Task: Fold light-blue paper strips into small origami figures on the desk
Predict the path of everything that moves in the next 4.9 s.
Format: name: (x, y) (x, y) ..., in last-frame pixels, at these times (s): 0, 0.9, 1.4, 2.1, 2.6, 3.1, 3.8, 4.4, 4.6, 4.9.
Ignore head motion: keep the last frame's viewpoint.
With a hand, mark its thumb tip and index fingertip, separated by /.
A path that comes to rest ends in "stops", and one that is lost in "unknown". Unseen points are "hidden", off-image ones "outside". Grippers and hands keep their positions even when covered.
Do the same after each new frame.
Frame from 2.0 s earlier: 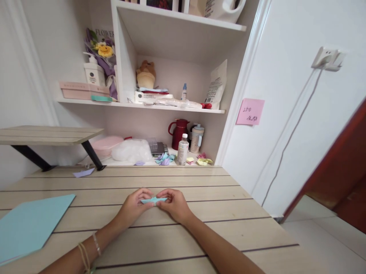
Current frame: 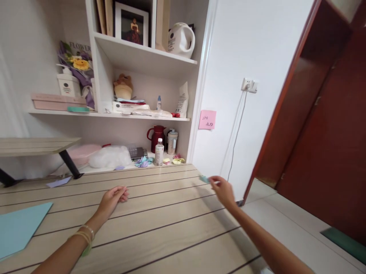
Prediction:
light-blue square paper sheet: (17, 227) (17, 227) (84, 190) (143, 158) (134, 189) (141, 193) (143, 190) (145, 214) stops
left hand: (127, 188)/(127, 192) (129, 192)/(129, 196) (130, 194)/(130, 199) (122, 186)/(123, 183) (131, 200)/(124, 176) (128, 193)/(127, 191) (134, 199)/(134, 195) (141, 205)/(140, 206) (141, 204)/(139, 207) (131, 211)/(133, 203)
right hand: (211, 180)/(209, 181) (78, 198)/(80, 193) unknown

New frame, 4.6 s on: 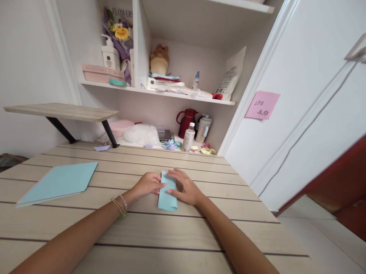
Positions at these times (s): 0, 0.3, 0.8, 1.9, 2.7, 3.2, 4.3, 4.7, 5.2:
left hand: (168, 184)/(165, 186) (158, 189)/(160, 181) (153, 203)/(163, 186) (154, 203)/(164, 187) unknown
right hand: (170, 193)/(168, 175) (170, 198)/(165, 182) (169, 201)/(164, 182) (168, 201)/(165, 182) (168, 201)/(165, 181) (168, 201)/(165, 181) (168, 202)/(165, 181) (168, 202)/(165, 181) (172, 205)/(169, 187)

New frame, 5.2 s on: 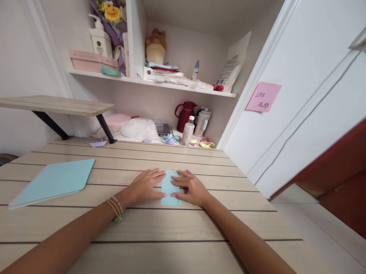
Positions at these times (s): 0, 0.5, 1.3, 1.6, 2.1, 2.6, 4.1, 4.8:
left hand: (165, 196)/(168, 174) (165, 196)/(167, 174) (170, 200)/(176, 182) (172, 199)/(181, 182) (174, 210)/(186, 197) (173, 209)/(179, 196) (166, 179)/(168, 176) (167, 180)/(169, 178)
right hand: (174, 200)/(170, 182) (180, 207)/(174, 177) (182, 205)/(175, 171) (182, 205)/(175, 170) (181, 205)/(175, 170) (182, 184)/(179, 168) (179, 186)/(182, 183) (178, 180)/(177, 184)

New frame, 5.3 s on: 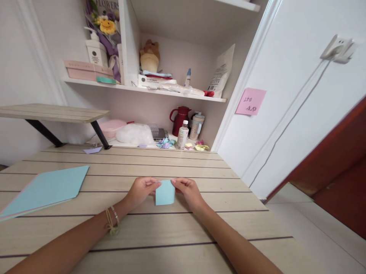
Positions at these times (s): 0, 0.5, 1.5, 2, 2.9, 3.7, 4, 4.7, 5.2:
light-blue square paper sheet: (165, 193) (166, 192) (166, 185) (166, 182) (176, 201) (160, 174) (164, 172) (166, 177) (168, 177)
left hand: (161, 185)/(162, 184) (162, 184)/(163, 185) (161, 180)/(161, 182) (159, 179)/(159, 181) (166, 194)/(167, 188) (158, 178)/(157, 177) (161, 182)/(163, 177) (166, 190)/(167, 187) (166, 188)/(167, 184)
right hand: (174, 181)/(172, 186) (174, 181)/(171, 185) (175, 181)/(174, 188) (176, 179)/(175, 185) (179, 189)/(183, 195) (168, 202)/(170, 174) (173, 185)/(174, 183) (177, 179)/(182, 185) (177, 179)/(181, 185)

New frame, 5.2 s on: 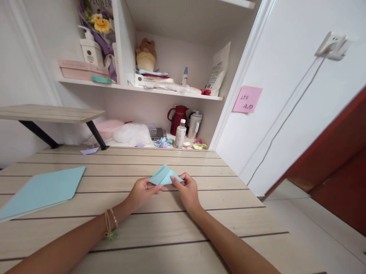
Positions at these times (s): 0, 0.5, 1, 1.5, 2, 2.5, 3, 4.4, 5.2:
light-blue square paper sheet: (165, 176) (166, 174) (166, 173) (162, 176) (158, 175) (159, 177) (157, 175) (157, 178) (157, 171)
left hand: (163, 188)/(165, 183) (162, 185)/(162, 180) (161, 182)/(162, 178) (163, 183)/(164, 180) (162, 184)/(163, 182) (162, 184)/(163, 184) (161, 183)/(163, 183) (160, 183)/(159, 182) (155, 175)/(156, 184)
right hand: (174, 178)/(179, 184) (174, 178)/(178, 184) (174, 178)/(178, 185) (171, 181)/(178, 187) (167, 184)/(175, 174) (166, 187)/(174, 175) (166, 186)/(173, 179) (164, 185)/(164, 189) (163, 186)/(163, 191)

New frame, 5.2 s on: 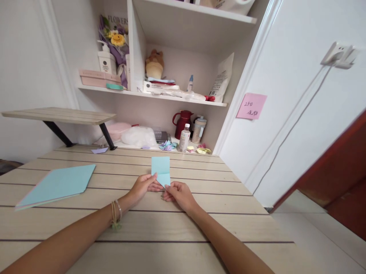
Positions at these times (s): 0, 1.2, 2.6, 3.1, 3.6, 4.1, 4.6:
light-blue square paper sheet: (161, 171) (165, 185) (171, 174) (165, 180) (167, 182) (168, 178) (169, 177)
left hand: (159, 175)/(160, 183) (156, 177)/(160, 172) (162, 182)/(164, 176) (161, 180)/(163, 182) (166, 189)/(166, 193) (165, 189)/(166, 195) (166, 193)/(166, 196)
right hand: (166, 186)/(167, 191) (176, 185)/(171, 181) (172, 181)/(171, 178) (168, 196)/(167, 188) (172, 186)/(178, 188) (174, 183)/(180, 186) (176, 180)/(183, 186)

